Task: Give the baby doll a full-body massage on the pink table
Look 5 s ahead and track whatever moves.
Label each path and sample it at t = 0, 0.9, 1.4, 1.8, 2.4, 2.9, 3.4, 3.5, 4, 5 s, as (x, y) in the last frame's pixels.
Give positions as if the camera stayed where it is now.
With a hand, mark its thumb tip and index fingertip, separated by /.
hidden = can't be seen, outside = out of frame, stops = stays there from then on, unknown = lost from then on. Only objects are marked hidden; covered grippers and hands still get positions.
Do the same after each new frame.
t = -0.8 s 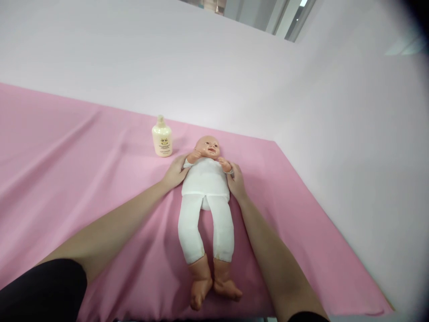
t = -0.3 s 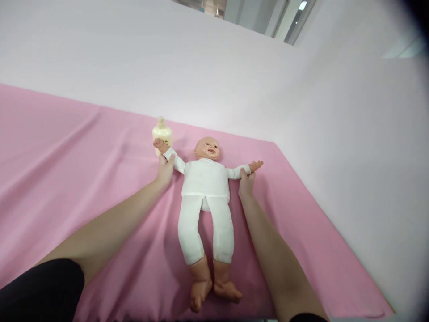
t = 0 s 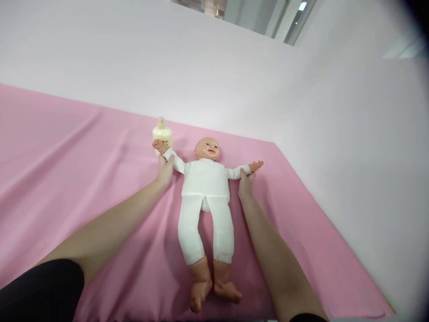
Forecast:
left hand: (173, 155)/(168, 151) (187, 170)/(199, 159) (188, 164)/(187, 150) (169, 153)/(162, 145) (192, 166)/(197, 157) (193, 167)/(199, 159) (187, 162)/(187, 148) (182, 158)/(177, 144) (175, 154)/(163, 142) (185, 159)/(186, 147)
right hand: (242, 169)/(254, 163) (230, 177)/(220, 165) (229, 174)/(228, 161) (241, 171)/(255, 160) (228, 177)/(220, 164) (224, 176)/(221, 162) (229, 171)/(234, 157) (233, 169)/(241, 156) (240, 169)/(254, 158) (230, 171)/(234, 157)

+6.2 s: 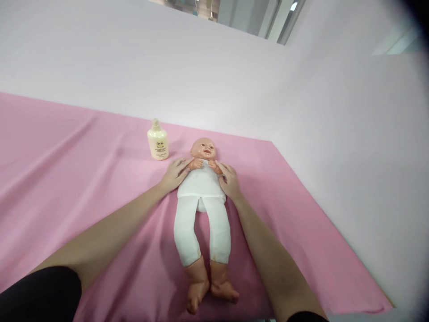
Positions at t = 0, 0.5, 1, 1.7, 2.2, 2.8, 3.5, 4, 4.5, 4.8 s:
left hand: (189, 169)/(194, 159) (183, 163)/(185, 152) (158, 155)/(160, 154) (171, 157)/(169, 154) (190, 170)/(192, 159) (190, 171)/(192, 160) (179, 161)/(178, 153) (177, 162)/(170, 154) (177, 162)/(172, 152) (179, 163)/(175, 151)
right hand: (223, 177)/(215, 161) (225, 174)/(226, 158) (243, 171)/(254, 162) (235, 170)/(247, 157) (226, 179)/(215, 165) (225, 179)/(214, 166) (231, 172)/(240, 157) (235, 171)/(250, 159) (233, 171)/(246, 157) (229, 171)/(239, 156)

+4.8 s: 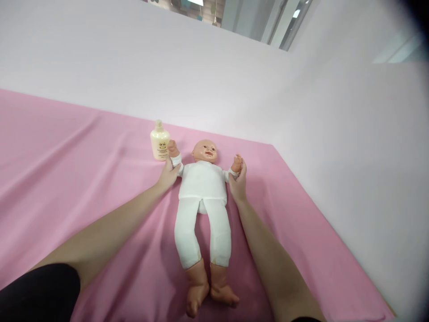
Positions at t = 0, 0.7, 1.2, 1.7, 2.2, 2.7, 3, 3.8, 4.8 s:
left hand: (181, 164)/(178, 152) (185, 172)/(192, 159) (192, 172)/(193, 159) (192, 172)/(193, 160) (192, 172)/(193, 160) (180, 161)/(179, 154) (168, 157)/(167, 155) (179, 161)/(179, 156) (181, 162)/(180, 155)
right hand: (231, 173)/(241, 159) (227, 180)/(217, 165) (227, 180)/(218, 164) (227, 180)/(219, 164) (227, 180)/(218, 164) (230, 175)/(235, 159) (238, 173)/(251, 161) (232, 173)/(240, 158) (229, 174)/(235, 159)

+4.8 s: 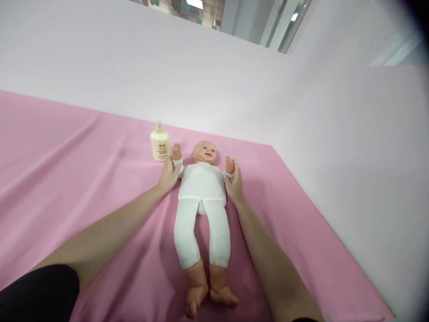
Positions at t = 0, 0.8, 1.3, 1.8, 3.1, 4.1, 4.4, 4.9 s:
left hand: (180, 163)/(179, 157) (187, 172)/(191, 160) (187, 173)/(194, 161) (187, 172)/(193, 161) (188, 172)/(192, 161) (188, 168)/(188, 156) (183, 165)/(181, 155) (174, 160)/(172, 155)
right hand: (228, 175)/(234, 160) (227, 178)/(221, 164) (226, 180)/(217, 165) (226, 180)/(217, 165) (226, 180)/(217, 164) (227, 179)/(222, 163) (228, 176)/(233, 160) (237, 173)/(250, 161)

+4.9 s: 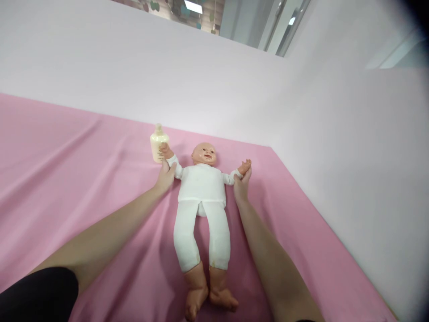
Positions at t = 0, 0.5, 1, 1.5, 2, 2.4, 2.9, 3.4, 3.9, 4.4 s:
left hand: (174, 162)/(172, 157) (187, 174)/(193, 164) (175, 163)/(172, 157) (171, 161)/(168, 158) (175, 162)/(172, 155) (187, 173)/(191, 161) (188, 173)/(191, 162) (178, 164)/(176, 156) (176, 163)/(173, 158) (175, 163)/(173, 157)
right hand: (237, 175)/(250, 162) (226, 181)/(217, 167) (234, 175)/(246, 162) (236, 175)/(252, 166) (232, 175)/(246, 162) (227, 179)/(223, 164) (226, 181)/(220, 165) (227, 176)/(234, 162) (231, 175)/(242, 161) (231, 175)/(242, 161)

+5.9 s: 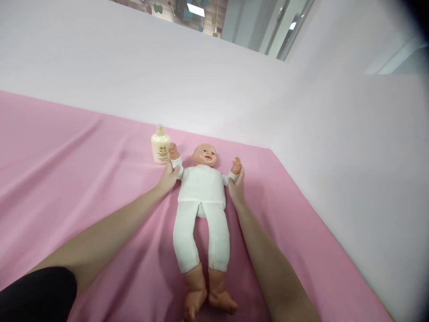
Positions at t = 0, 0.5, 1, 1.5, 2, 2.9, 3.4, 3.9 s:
left hand: (179, 166)/(178, 157) (177, 164)/(175, 157) (178, 165)/(177, 156) (185, 175)/(193, 165) (179, 165)/(177, 157) (187, 173)/(193, 164) (178, 165)/(175, 157) (176, 164)/(175, 160)
right hand: (230, 178)/(239, 163) (231, 178)/(242, 163) (231, 178)/(241, 163) (227, 183)/(220, 167) (230, 178)/(238, 164) (226, 182)/(221, 167) (231, 177)/(239, 165) (233, 177)/(243, 165)

